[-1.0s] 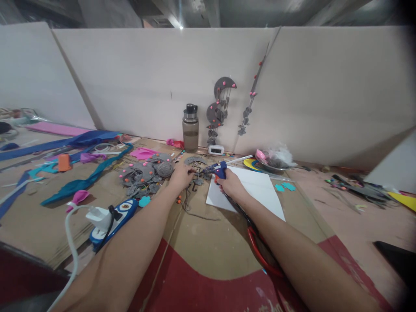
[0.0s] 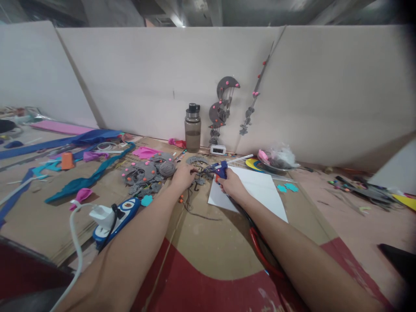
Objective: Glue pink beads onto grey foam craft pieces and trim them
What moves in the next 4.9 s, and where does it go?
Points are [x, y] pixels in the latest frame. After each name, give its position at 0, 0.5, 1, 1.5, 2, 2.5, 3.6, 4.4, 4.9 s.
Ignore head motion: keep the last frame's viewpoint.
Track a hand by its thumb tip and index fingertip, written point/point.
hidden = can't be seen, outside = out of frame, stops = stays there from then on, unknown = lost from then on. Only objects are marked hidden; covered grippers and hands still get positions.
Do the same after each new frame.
blue hot glue gun: [221, 170] [222, 169] [223, 169] [222, 170] [223, 170] [225, 170] [237, 177] stops
left hand: [195, 173]/[198, 171] [195, 173]/[198, 171] [195, 173]/[198, 171] [196, 172]/[198, 171] [196, 173]/[198, 171] [196, 173]/[198, 171] [193, 167]/[196, 166] [195, 158]/[194, 168] [197, 164]/[199, 163]
right hand: [218, 179]/[220, 174] [219, 179]/[220, 175] [220, 179]/[221, 175] [219, 180]/[220, 175] [220, 180]/[220, 175] [220, 181]/[223, 176] [242, 184]/[245, 180] unknown

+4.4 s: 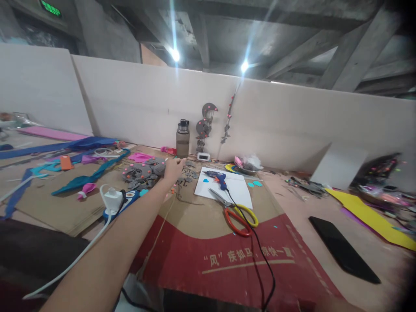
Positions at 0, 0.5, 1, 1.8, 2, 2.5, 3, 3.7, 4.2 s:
left hand: [185, 159]/[184, 167] [186, 164]/[188, 164] [171, 151]/[177, 157] [163, 147]/[170, 153] [157, 145]/[164, 150] [141, 145]/[147, 147] [150, 146]/[155, 150] [155, 148]/[157, 152] [154, 148]/[158, 152]

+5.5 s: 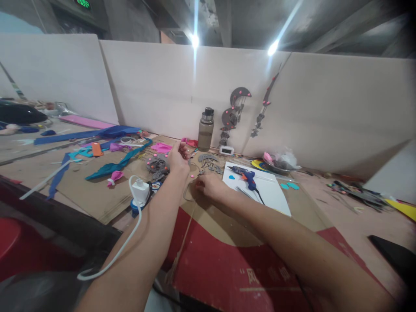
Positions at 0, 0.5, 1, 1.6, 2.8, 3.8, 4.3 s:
left hand: [181, 141]/[184, 145] [181, 140]/[184, 145] [182, 141]/[184, 146] [183, 141]/[185, 146] [182, 143]/[184, 146] [191, 143]/[194, 148] unknown
right hand: [199, 187]/[197, 186] [200, 174]/[195, 172] [199, 171]/[196, 169] [199, 170]/[196, 169] [195, 171]/[191, 171] [214, 175]/[211, 176] [289, 186]/[282, 186]

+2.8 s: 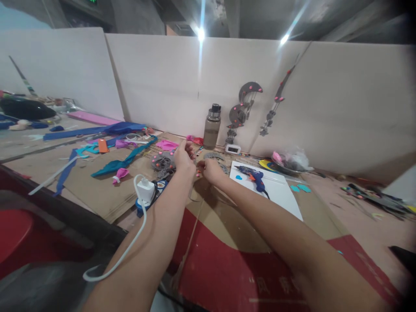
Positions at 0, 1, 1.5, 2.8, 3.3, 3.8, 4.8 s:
left hand: [188, 141]/[190, 144] [198, 142]/[200, 146] unknown
right hand: [201, 170]/[197, 170] [221, 176]/[218, 176] [302, 190]/[294, 188] [290, 200]/[284, 203] [285, 200]/[279, 201] [281, 201]/[274, 202] [282, 201]/[274, 202]

